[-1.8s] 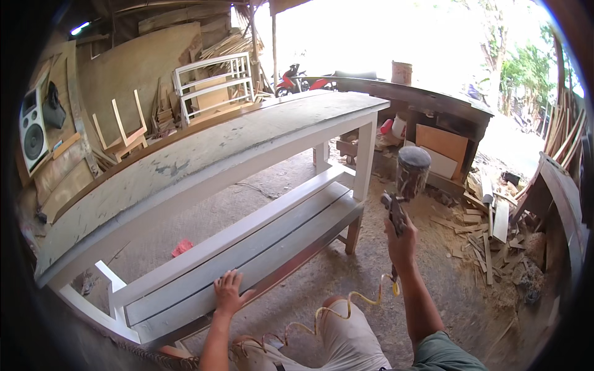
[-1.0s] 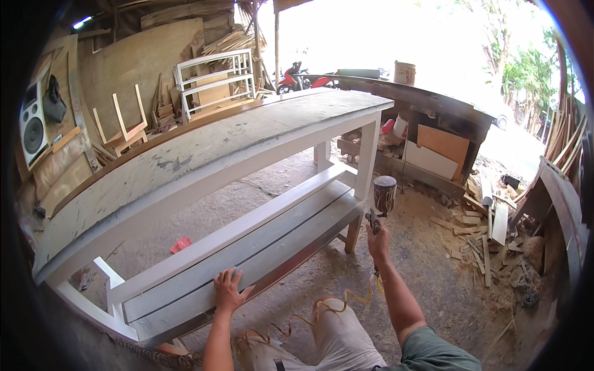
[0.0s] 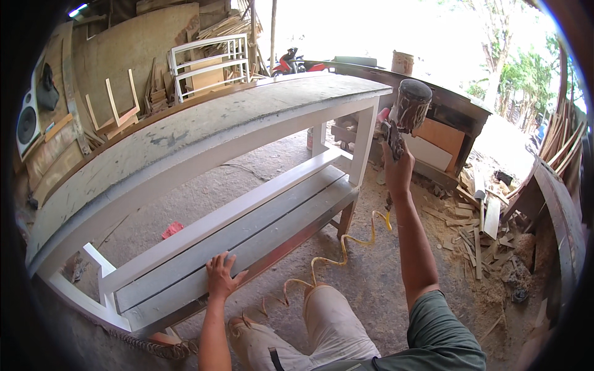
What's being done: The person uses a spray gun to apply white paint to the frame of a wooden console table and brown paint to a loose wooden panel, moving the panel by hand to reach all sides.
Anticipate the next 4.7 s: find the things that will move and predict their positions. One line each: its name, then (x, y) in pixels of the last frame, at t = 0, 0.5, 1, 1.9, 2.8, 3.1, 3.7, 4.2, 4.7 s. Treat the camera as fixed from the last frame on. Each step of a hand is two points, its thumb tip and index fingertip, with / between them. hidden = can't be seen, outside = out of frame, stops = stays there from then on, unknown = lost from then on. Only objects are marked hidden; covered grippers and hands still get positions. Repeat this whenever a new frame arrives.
metal spray gun with paint cup: (403, 122) (387, 137) (378, 166) (366, 171) (375, 192) (383, 179) (410, 125) (412, 113) (399, 157)
yellow coiled air hose: (297, 281) (294, 282) (290, 289) (283, 292) (287, 300) (296, 297) (298, 286) (299, 280) (298, 292)
right hand: (385, 142)/(390, 136) (372, 156)/(379, 146) (364, 183)/(371, 173) (354, 186)/(358, 178) (363, 207)/(368, 199) (371, 197)/(378, 189) (395, 146)/(401, 134) (396, 130)/(402, 123) (386, 174)/(393, 167)

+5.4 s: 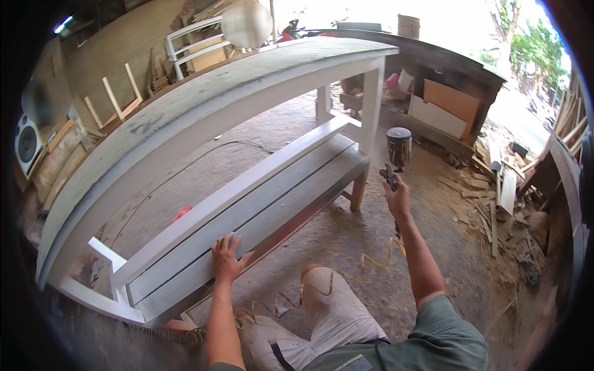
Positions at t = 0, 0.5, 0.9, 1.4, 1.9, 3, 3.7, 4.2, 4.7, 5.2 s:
metal spray gun with paint cup: (394, 164) (328, 213) (163, 289) (129, 298) (157, 308) (89, 289) (100, 298) (145, 317) (169, 326) (201, 321)
yellow coiled air hose: (304, 288) (222, 337) (215, 350) outside outside outside outside outside outside (183, 359)
left hand: (252, 254)/(239, 240) (247, 265)/(229, 251) (227, 351)/(220, 351) outside outside outside outside outside outside (67, 313)/(65, 311)
right hand: (385, 182)/(388, 172) (332, 245)/(326, 233) (192, 318)/(177, 301) (153, 323)/(141, 306) (178, 327)/(167, 315) (114, 320)/(99, 301) (125, 327)/(110, 308) (168, 337)/(155, 322) (194, 343)/(180, 331) (229, 345)/(213, 330)

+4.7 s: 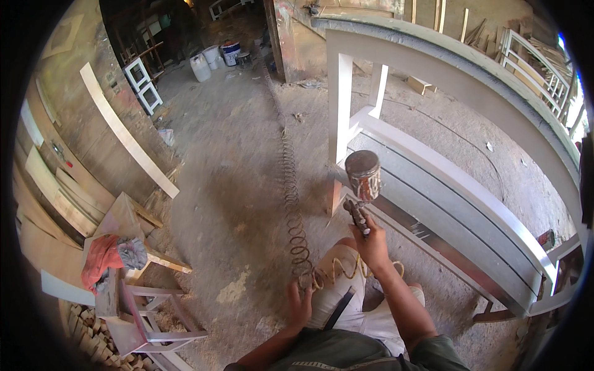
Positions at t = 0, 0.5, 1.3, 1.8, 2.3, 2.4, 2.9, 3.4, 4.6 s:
metal spray gun with paint cup: (360, 197) (394, 236) (409, 240) (406, 209) (362, 167) (358, 173) (362, 163) (385, 97) (385, 140)
yellow coiled air hose: (306, 276) (329, 222) (337, 224) (342, 229) (329, 224) (330, 222) (332, 223) (335, 220) (318, 246)
left hand: (307, 287)/(299, 279) (309, 67)/(305, 64) (321, 32)/(321, 32) (244, 151)/(248, 158) (316, 220)/(320, 220) (320, 219)/(323, 223) (326, 219)/(326, 219) (333, 216)/(336, 219) (312, 248)/(316, 255)
right hand: (351, 228)/(359, 210) (377, 273)/(387, 250) (387, 278)/(397, 257) (381, 252)/(393, 226) (343, 200)/(353, 181) (342, 205)/(351, 187) (343, 196)/(354, 178) (359, 148)/(375, 119) (368, 183)/(380, 158)

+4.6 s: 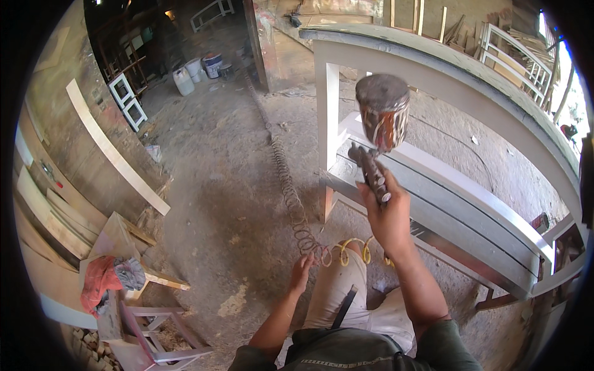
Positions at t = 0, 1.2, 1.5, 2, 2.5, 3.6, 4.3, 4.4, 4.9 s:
metal spray gun with paint cup: (377, 145) (375, 165) (383, 147) (377, 157) (392, 151) (515, 253) (544, 290) (546, 293) (554, 298)
yellow coiled air hose: (316, 252) (310, 263) (310, 264) (311, 264) (312, 261) (357, 270) (370, 273) (371, 275) (380, 281)
left hand: (310, 255)/(314, 262) (311, 275)/(314, 276) (309, 275)/(313, 278) (311, 276)/(313, 276) (308, 271)/(309, 265) (360, 281)/(360, 270) (373, 289)/(373, 275) (375, 290)/(375, 277) (382, 293)/(382, 280)
right hand: (363, 187)/(373, 162) (361, 192)/(369, 176) (365, 173)/(375, 157) (363, 183)/(372, 167) (372, 174)/(381, 162) (497, 259)/(495, 261) (533, 286)/(530, 288) (536, 288)/(533, 290) (547, 292)/(547, 291)

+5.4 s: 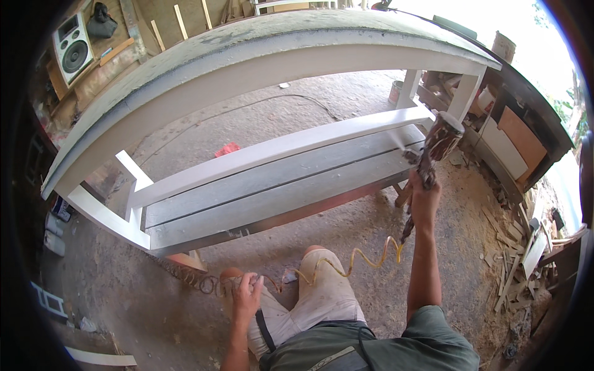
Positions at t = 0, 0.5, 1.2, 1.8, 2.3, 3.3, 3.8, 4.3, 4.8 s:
metal spray gun with paint cup: (432, 157) (347, 219) (323, 232) (304, 238) (296, 242) (388, 151) (451, 115) (460, 112) (429, 117)
yellow coiled air hose: (251, 282) (215, 295) (206, 298) (192, 297) (181, 298) (235, 282) (250, 295) (254, 296) (247, 300)
left hand: (260, 280)/(256, 275) (295, 222)/(303, 233) (286, 230)/(287, 240) (273, 231)/(275, 240) (264, 272)/(270, 253) (232, 278)/(218, 275) (261, 301)/(247, 296) (269, 302)/(255, 295) (258, 304)/(247, 301)
right hand: (414, 171)/(412, 177) (336, 265)/(334, 246) (315, 280)/(314, 253) (304, 286)/(298, 255) (298, 289)/(292, 258) (375, 183)/(375, 181) (440, 131)/(440, 136) (446, 127)/(451, 123) (417, 132)/(421, 145)

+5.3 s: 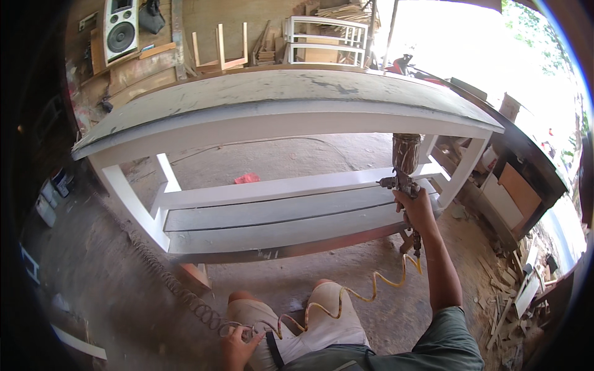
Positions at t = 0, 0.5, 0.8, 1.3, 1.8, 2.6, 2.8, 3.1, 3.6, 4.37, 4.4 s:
metal spray gun with paint cup: (404, 173) (343, 175) (296, 174) (220, 179) (174, 183) (177, 159) (176, 166) (204, 178) (335, 172) (444, 169) (446, 170)
yellow coiled air hose: (246, 330) (240, 339) (235, 343) (225, 352) (224, 353) (225, 352) (225, 349) (232, 347) (248, 338) (268, 331) (269, 330)
left hand: (260, 336)/(248, 332) (260, 343)/(245, 338) (253, 345)/(242, 343) (241, 351)/(233, 354) (233, 354)/(228, 361) (238, 355)/(233, 359) (238, 353)/(231, 356) (240, 350)/(233, 353) (264, 342)/(251, 337) (291, 343)/(277, 335) (291, 343)/(278, 334)
right hand: (397, 191)/(399, 199) (339, 199)/(343, 203) (293, 200)/(298, 201) (217, 202)/(224, 205) (177, 207)/(182, 206) (174, 171)/(182, 172) (170, 182)/(176, 184) (201, 198)/(209, 201) (331, 193)/(336, 200) (436, 182)/(437, 186) (438, 181)/(439, 186)

